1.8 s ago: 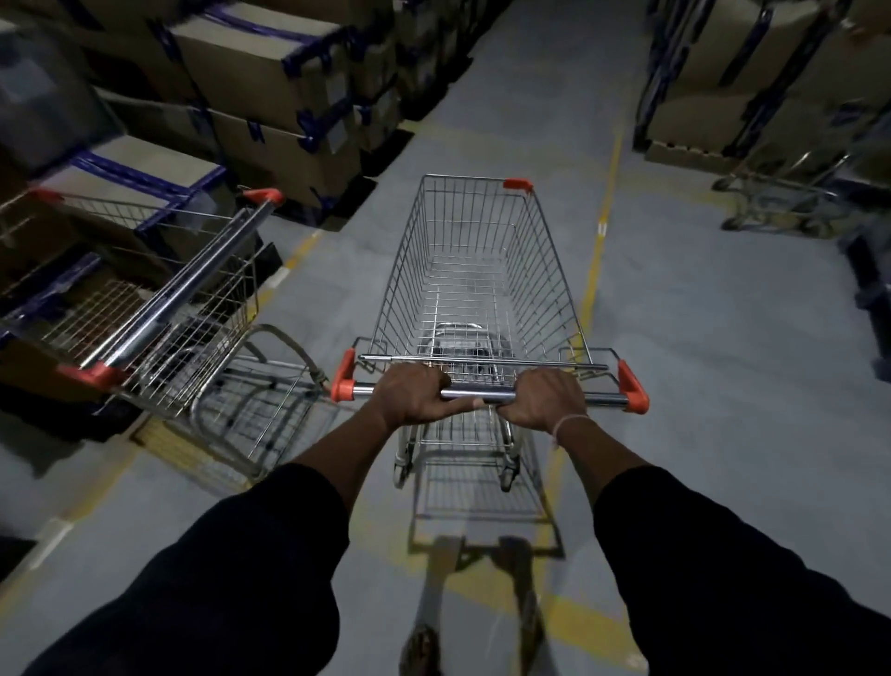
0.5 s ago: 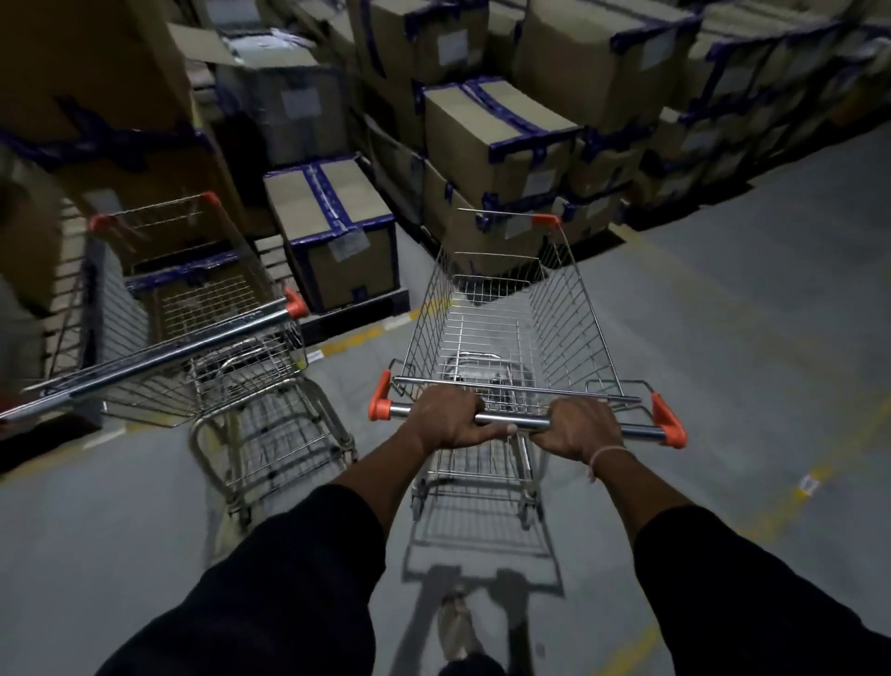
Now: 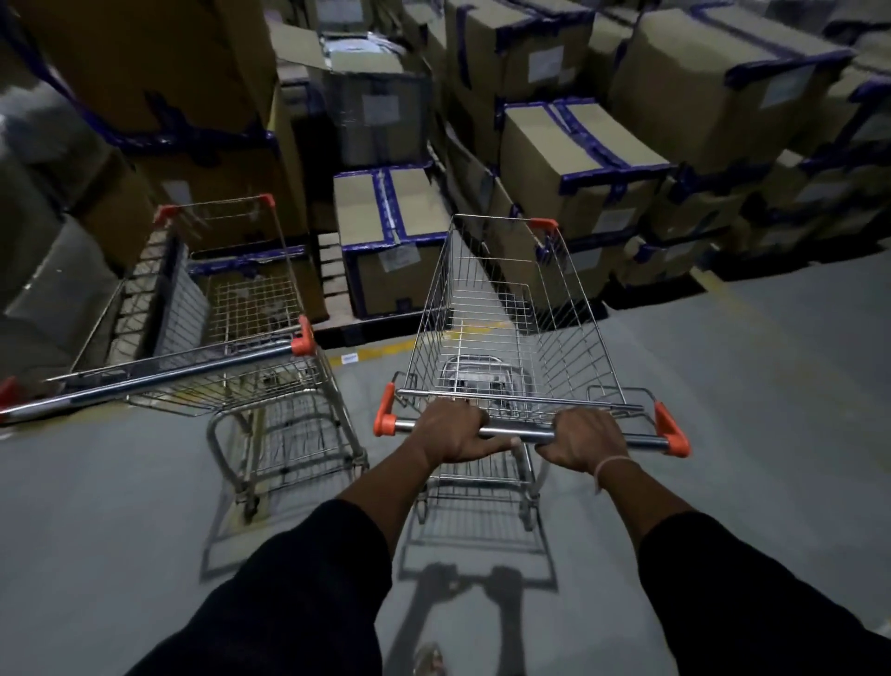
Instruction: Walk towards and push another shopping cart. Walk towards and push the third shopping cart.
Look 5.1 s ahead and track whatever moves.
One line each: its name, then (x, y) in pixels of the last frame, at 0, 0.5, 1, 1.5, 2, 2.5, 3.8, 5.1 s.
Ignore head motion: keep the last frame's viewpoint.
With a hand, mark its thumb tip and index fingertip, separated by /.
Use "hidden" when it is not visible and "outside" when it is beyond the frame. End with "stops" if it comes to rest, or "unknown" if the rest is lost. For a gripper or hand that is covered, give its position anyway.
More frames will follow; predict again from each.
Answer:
wire shopping cart with orange corners: (494, 355) (479, 297) (433, 261) (405, 251) (404, 250) (412, 250) (618, 319) hidden
left hand: (516, 441)/(468, 437) (509, 370)/(466, 383) (463, 330)/(423, 347) (436, 318)/(401, 330) (433, 321)/(396, 336) (436, 320)/(401, 335) outside/(873, 400) outside
right hand: (537, 444)/(562, 436) (521, 375)/(541, 362) (476, 337)/(494, 327) (450, 325)/(473, 314) (450, 327)/(472, 318) (451, 327)/(467, 316) outside outside

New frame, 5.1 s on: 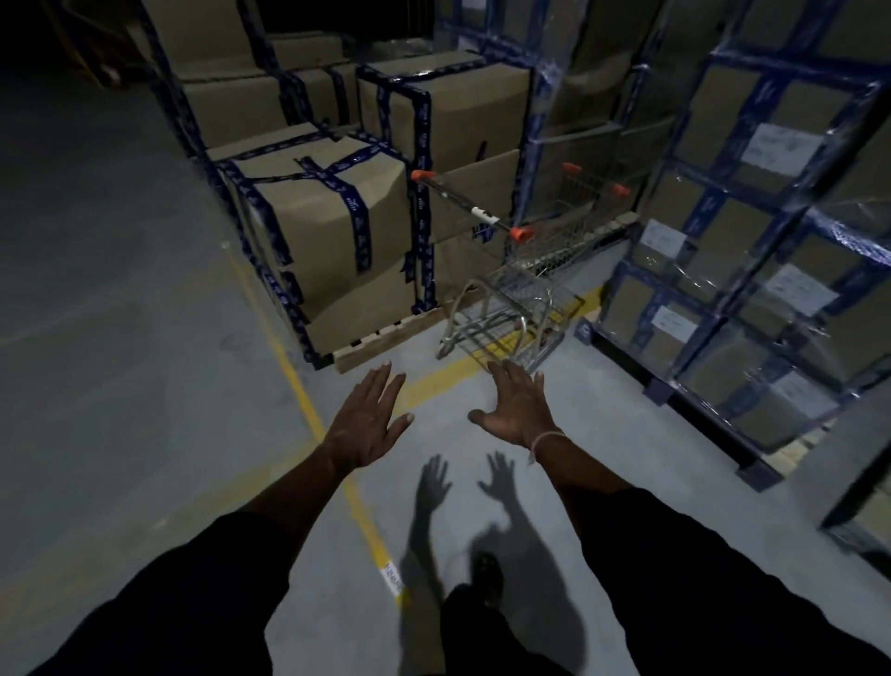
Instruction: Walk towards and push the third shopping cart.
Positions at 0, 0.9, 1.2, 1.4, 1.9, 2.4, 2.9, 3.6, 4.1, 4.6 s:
wire shopping cart with orange corners: (526, 258) (526, 258) (526, 258) (496, 186) (489, 191) (491, 218) (472, 252) (381, 327) (284, 394) (192, 485)
left hand: (410, 414)/(399, 375) (448, 221)/(444, 201) (449, 200)/(447, 190) (456, 201)/(447, 203) (458, 204)/(446, 217) (461, 250)/(437, 253) (444, 292)/(415, 288) (365, 384)/(322, 388) (289, 473)/(245, 486) (234, 592)/(167, 643)
right hand: (468, 410)/(492, 361) (461, 225)/(478, 194) (452, 217)/(473, 195) (455, 218)/(473, 211) (461, 225)/(477, 232) (469, 258)/(483, 265) (455, 296)/(473, 301) (374, 391)/(401, 386) (307, 476)/(339, 459) (247, 577)/(281, 535)

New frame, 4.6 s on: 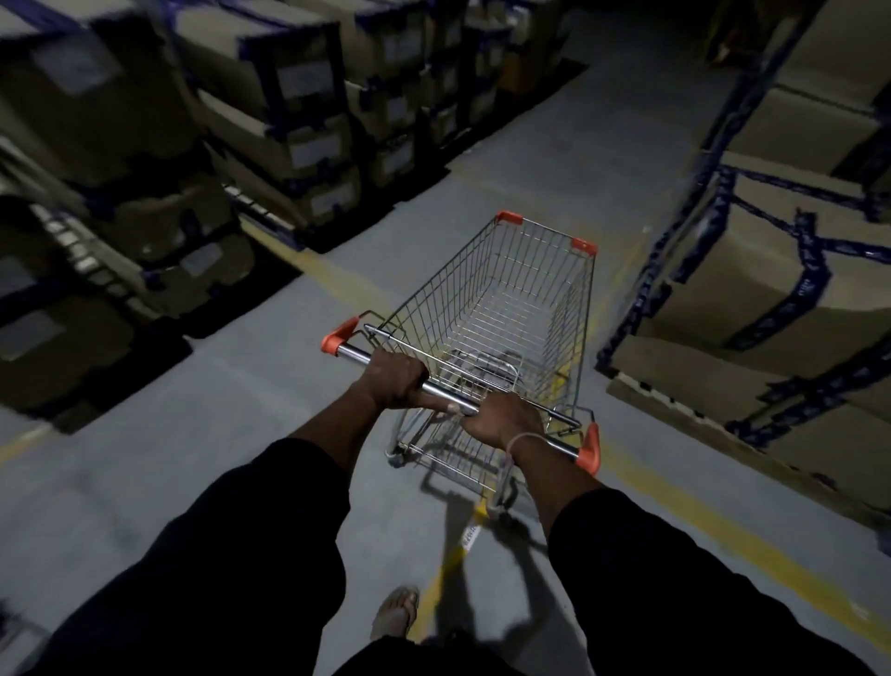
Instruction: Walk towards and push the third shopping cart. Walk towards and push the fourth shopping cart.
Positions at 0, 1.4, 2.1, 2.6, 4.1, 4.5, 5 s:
wire shopping cart with orange corners: (494, 342) (157, 390) (14, 424) outside outside outside hidden
left hand: (452, 411)/(409, 389) (88, 501)/(22, 530) outside outside outside unknown
right hand: (455, 413)/(486, 420) (100, 494)/(156, 471) outside outside outside outside unknown

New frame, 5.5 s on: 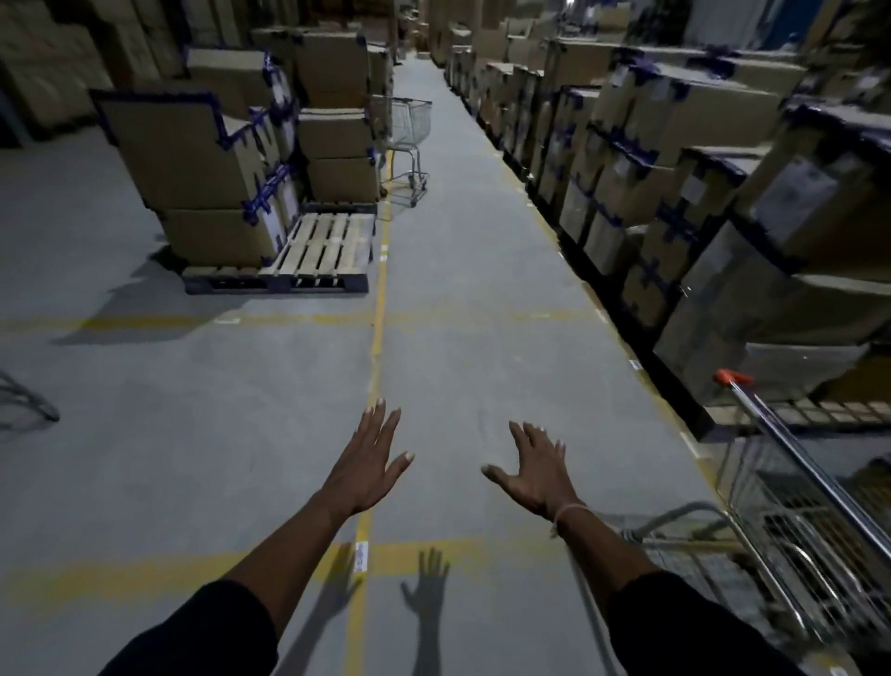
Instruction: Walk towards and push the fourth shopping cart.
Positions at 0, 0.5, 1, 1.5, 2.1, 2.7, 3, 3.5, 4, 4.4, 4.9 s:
left hand: (411, 453)/(396, 409) (399, 315)/(389, 301) (416, 242)/(414, 232) (422, 183)/(417, 177) (404, 149)/(400, 149) (409, 127)/(406, 128) (408, 112)/(404, 109) (400, 105)/(395, 106) (394, 103)/(391, 97) (392, 98)/(388, 92) (387, 98)/(385, 100)
right hand: (482, 463)/(514, 422) (451, 325)/(473, 309) (454, 248)/(472, 241) (451, 182)/(462, 181) (428, 151)/(438, 150) (426, 129)/(435, 130) (422, 110)/(430, 109) (411, 105)/(417, 103) (402, 95)/(407, 95) (397, 98)/(399, 92) (390, 99)/(394, 103)

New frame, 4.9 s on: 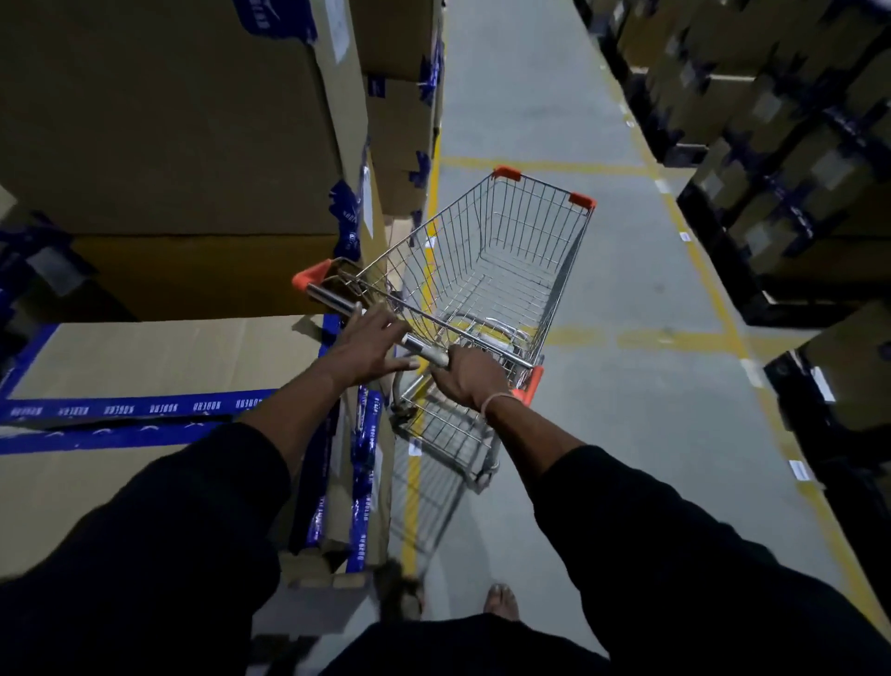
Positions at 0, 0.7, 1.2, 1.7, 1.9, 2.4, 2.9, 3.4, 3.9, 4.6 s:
wire shopping cart with white handle label: (471, 307) (510, 311) (598, 357) (716, 458) (771, 519) outside outside outside outside hidden
left hand: (415, 363)/(408, 330) (477, 379)/(465, 368) (569, 454)/(555, 437) (695, 599)/(676, 570) (747, 667)/(733, 637) outside outside outside outside unknown
right hand: (433, 367)/(451, 363) (517, 400)/(559, 411) (613, 489)/(663, 518) (745, 668)/outside outside outside outside outside unknown

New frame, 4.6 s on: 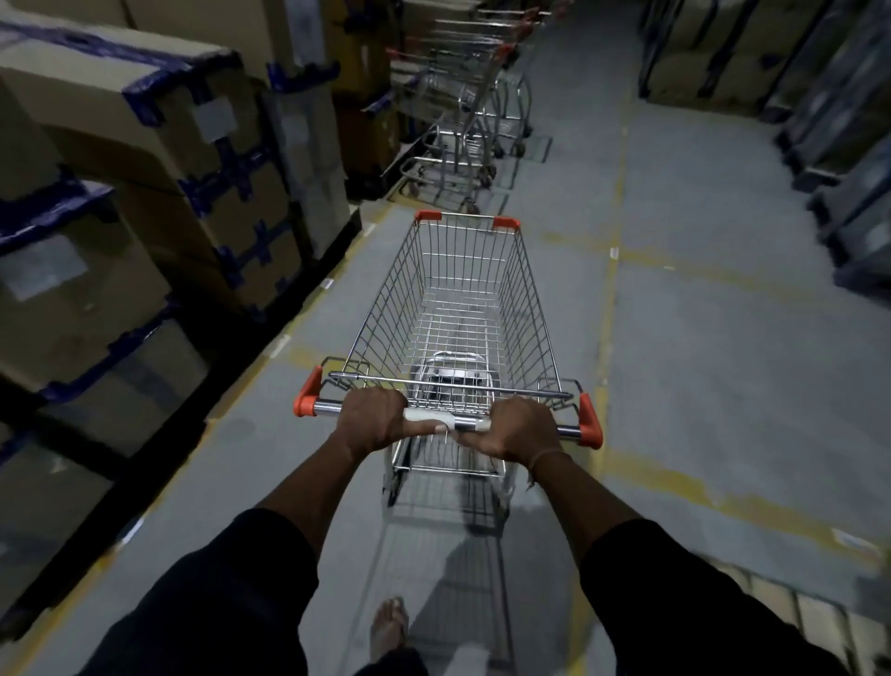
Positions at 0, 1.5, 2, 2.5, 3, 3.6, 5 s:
wire shopping cart with white handle label: (454, 342) (545, 133) (559, 105) (584, 77) (602, 61) (617, 40) (622, 5)
left hand: (439, 423)/(381, 423) (531, 166)/(499, 168) (543, 132)/(515, 135) (574, 100)/(548, 107) (594, 82)/(569, 90) (612, 61)/(590, 66) (624, 18)/(606, 24)
right hand: (444, 436)/(500, 433) (535, 174)/(558, 183) (546, 141)/(568, 151) (576, 106)/(595, 117) (595, 88)/(613, 98) (615, 62)/(629, 70) (624, 21)/(634, 27)

